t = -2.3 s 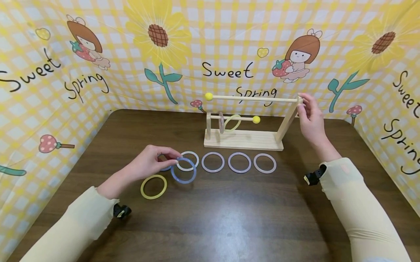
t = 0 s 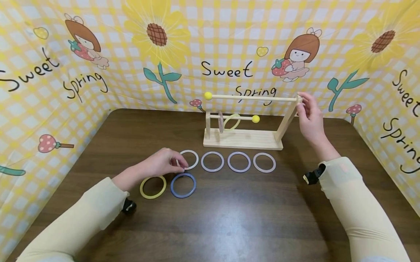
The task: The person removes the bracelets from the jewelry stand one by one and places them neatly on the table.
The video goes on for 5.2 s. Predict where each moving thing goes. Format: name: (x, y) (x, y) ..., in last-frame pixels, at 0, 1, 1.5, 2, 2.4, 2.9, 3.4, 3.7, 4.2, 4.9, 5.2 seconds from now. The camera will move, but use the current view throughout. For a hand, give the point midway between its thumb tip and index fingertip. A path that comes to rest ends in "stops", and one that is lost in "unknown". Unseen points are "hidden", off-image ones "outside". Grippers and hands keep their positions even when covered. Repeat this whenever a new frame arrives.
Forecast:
left hand: (180, 169) (212, 132) (221, 123) (220, 122) (221, 122) (225, 124) (228, 127) (230, 129) stops

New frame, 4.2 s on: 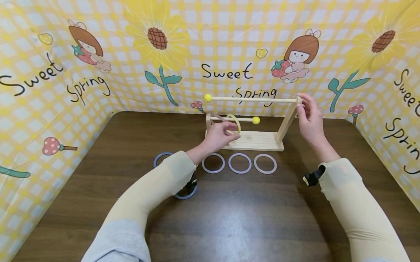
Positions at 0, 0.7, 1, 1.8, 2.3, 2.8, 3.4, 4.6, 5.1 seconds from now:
pale yellow-green bracelet: (234, 124) (237, 124) (239, 124) (250, 122) (258, 123) (262, 125) (261, 130) (227, 152) (220, 165)
left hand: (232, 132) (233, 131) (233, 130) (242, 129) (248, 131) (252, 132) (249, 136) (213, 146) (211, 157)

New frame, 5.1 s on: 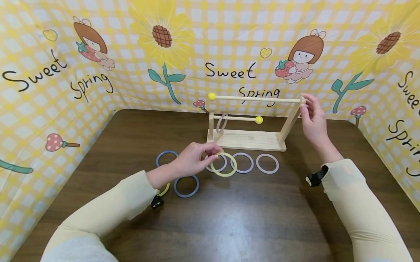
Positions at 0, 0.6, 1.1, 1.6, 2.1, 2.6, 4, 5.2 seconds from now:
pale yellow-green bracelet: (223, 164) (215, 182) (216, 185) (213, 187) stops
left hand: (214, 156) (211, 172) (211, 173) (209, 175) (210, 176) (209, 178) (209, 128) (223, 129)

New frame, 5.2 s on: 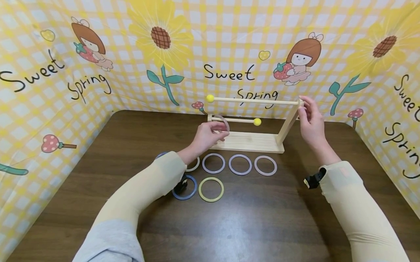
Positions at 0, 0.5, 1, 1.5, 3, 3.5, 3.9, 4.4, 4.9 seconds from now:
translucent dusty-pink bracelet: (221, 124) (223, 125) (227, 125) (234, 124) (262, 125) (265, 133) (260, 143) (250, 163) (248, 172)
left hand: (221, 130) (223, 130) (222, 131) (226, 129) (251, 129) (250, 138) (243, 143) (236, 152) (237, 161)

